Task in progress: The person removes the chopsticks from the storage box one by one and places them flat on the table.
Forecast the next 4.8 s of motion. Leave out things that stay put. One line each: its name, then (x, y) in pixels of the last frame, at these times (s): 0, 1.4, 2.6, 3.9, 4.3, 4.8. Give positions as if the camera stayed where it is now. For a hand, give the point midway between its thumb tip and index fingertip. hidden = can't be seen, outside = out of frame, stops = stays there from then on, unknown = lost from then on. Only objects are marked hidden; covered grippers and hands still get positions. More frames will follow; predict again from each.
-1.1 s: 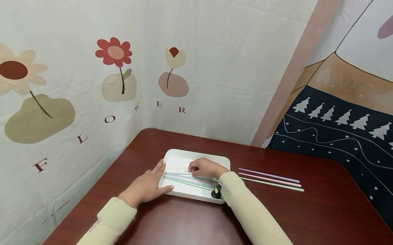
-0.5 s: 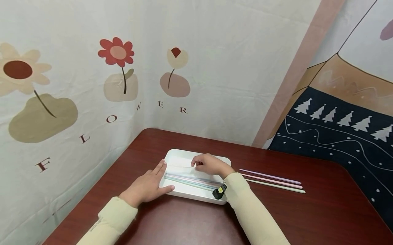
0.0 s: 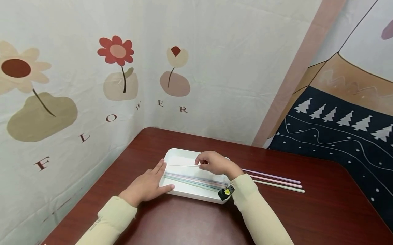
cream chopstick: (198, 166) (258, 177) (272, 188) stops
right hand: (193, 167) (250, 178) (264, 189) (256, 182) (236, 173) (212, 169)

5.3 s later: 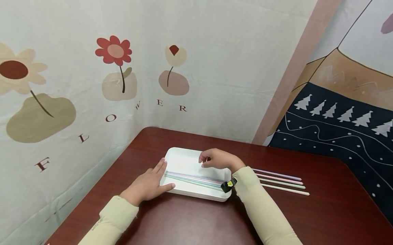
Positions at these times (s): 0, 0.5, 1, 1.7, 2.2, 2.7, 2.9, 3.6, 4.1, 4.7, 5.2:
light blue chopstick: (195, 177) (195, 177) (195, 177) (195, 175) (194, 174) (195, 173) (194, 172) (195, 167) (197, 163) (211, 164) (233, 169)
right hand: (196, 166) (189, 174) (188, 174) (188, 175) (188, 173) (187, 174) (187, 174) (189, 168) (191, 164) (205, 165) (226, 170)

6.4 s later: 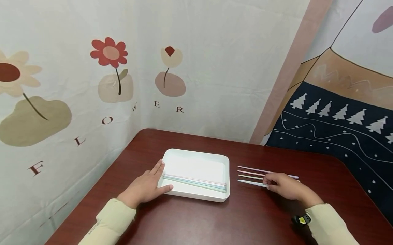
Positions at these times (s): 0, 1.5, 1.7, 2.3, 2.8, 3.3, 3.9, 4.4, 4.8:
right hand: (261, 187) (264, 192) (264, 192) (258, 186) (240, 173) (218, 166) (197, 169) (186, 176) (186, 178)

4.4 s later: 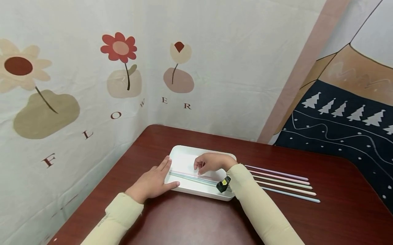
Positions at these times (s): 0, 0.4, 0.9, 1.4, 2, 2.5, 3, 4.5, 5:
pink chopstick: (200, 177) (199, 176) (199, 174) (199, 173) (199, 171) (199, 169) (200, 164) (254, 171) (267, 178)
right hand: (193, 174) (192, 175) (192, 174) (192, 174) (191, 174) (192, 171) (194, 165) (246, 172) (260, 179)

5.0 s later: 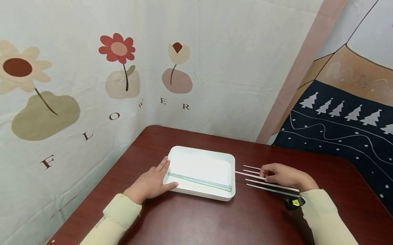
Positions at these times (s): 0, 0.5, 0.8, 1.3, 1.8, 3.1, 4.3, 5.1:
pink chopstick: (266, 178) (277, 187) (280, 193) (281, 195) stops
right hand: (259, 179) (270, 188) (272, 193) (272, 196) (272, 198) (273, 191) (204, 171) (195, 179)

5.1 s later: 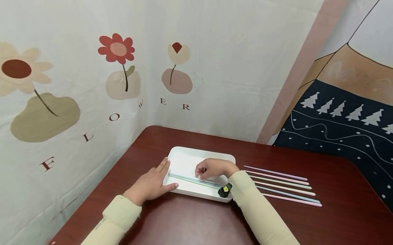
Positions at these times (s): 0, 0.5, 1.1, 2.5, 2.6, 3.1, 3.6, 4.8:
cream chopstick: (200, 180) (200, 179) (200, 176) (200, 172) (200, 172) (202, 167) (210, 167) (262, 181)
right hand: (195, 180) (195, 179) (192, 178) (195, 173) (195, 172) (196, 168) (205, 167) (258, 183)

